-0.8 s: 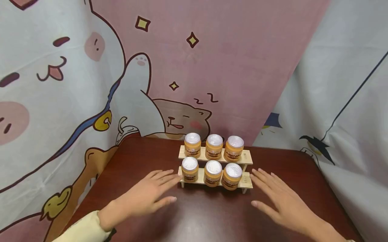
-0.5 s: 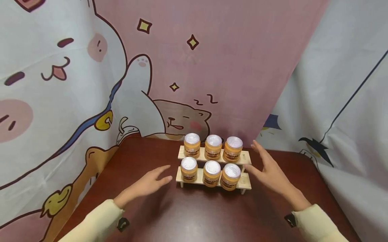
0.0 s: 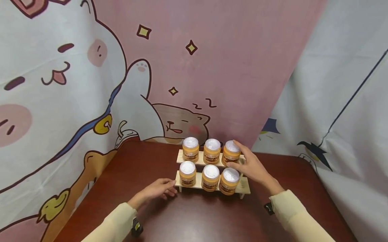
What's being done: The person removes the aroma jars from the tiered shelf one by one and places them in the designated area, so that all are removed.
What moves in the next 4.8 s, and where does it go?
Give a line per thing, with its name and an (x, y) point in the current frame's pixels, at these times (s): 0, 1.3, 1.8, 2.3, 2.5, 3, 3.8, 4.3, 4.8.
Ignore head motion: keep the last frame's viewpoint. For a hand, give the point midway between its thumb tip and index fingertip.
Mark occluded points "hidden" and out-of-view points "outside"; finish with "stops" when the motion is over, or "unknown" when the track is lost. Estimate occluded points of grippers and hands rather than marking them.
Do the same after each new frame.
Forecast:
orange aroma jar with white lid: (231, 153) (250, 149) (264, 152) (267, 157) (266, 161) (261, 165) (257, 167) stops
right hand: (235, 153) (253, 146) (268, 149) (271, 155) (270, 158) (265, 163) (261, 166) stops

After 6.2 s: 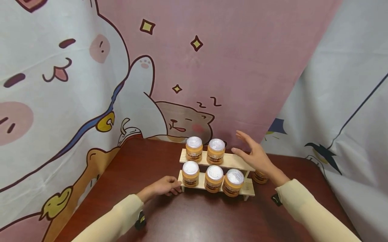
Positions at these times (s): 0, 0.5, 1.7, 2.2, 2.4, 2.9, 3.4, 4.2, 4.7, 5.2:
orange aroma jar with white lid: (216, 151) (216, 151) (216, 151) (216, 151) (216, 151) (219, 150) (225, 148) (239, 146) (247, 145) (255, 144)
right hand: (239, 141) (225, 145) (218, 151) (217, 151) (217, 151) (221, 148) (227, 146) (241, 143) (249, 142) (258, 142)

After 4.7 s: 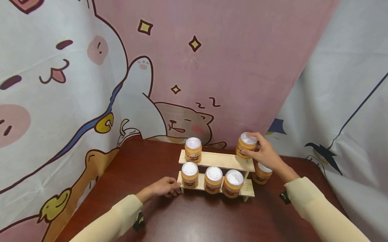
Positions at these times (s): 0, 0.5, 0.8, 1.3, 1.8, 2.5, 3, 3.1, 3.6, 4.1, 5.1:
orange aroma jar with white lid: (246, 146) (254, 145) (260, 146) (271, 147) (278, 149) (288, 156) (291, 161) (292, 162) (289, 167) (286, 172) (281, 176)
right hand: (249, 143) (257, 142) (263, 144) (275, 144) (283, 146) (292, 153) (295, 157) (296, 158) (292, 164) (290, 169) (284, 173)

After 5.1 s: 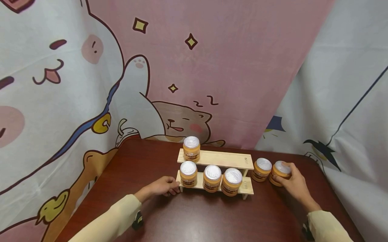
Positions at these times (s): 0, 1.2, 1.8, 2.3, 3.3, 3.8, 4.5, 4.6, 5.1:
right hand: (283, 170) (284, 172) (287, 170) (282, 149) (203, 140) (194, 144) (193, 149) stops

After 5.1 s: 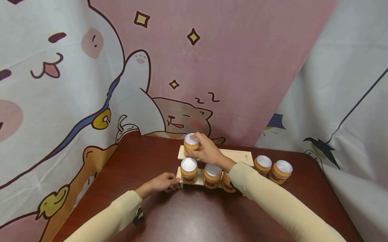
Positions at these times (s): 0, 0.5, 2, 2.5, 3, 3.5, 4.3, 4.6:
orange aroma jar with white lid: (192, 145) (196, 141) (237, 136) (251, 137) (260, 142) (270, 151) (273, 165) (273, 173)
right hand: (193, 145) (197, 141) (241, 135) (256, 134) (265, 138) (276, 148) (279, 163) (278, 171)

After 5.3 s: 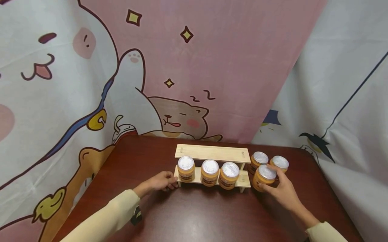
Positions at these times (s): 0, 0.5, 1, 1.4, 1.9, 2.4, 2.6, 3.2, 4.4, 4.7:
right hand: (268, 175) (266, 177) (264, 179) (263, 179) (264, 180) (264, 180) (264, 180) (265, 174) (230, 174) (230, 174)

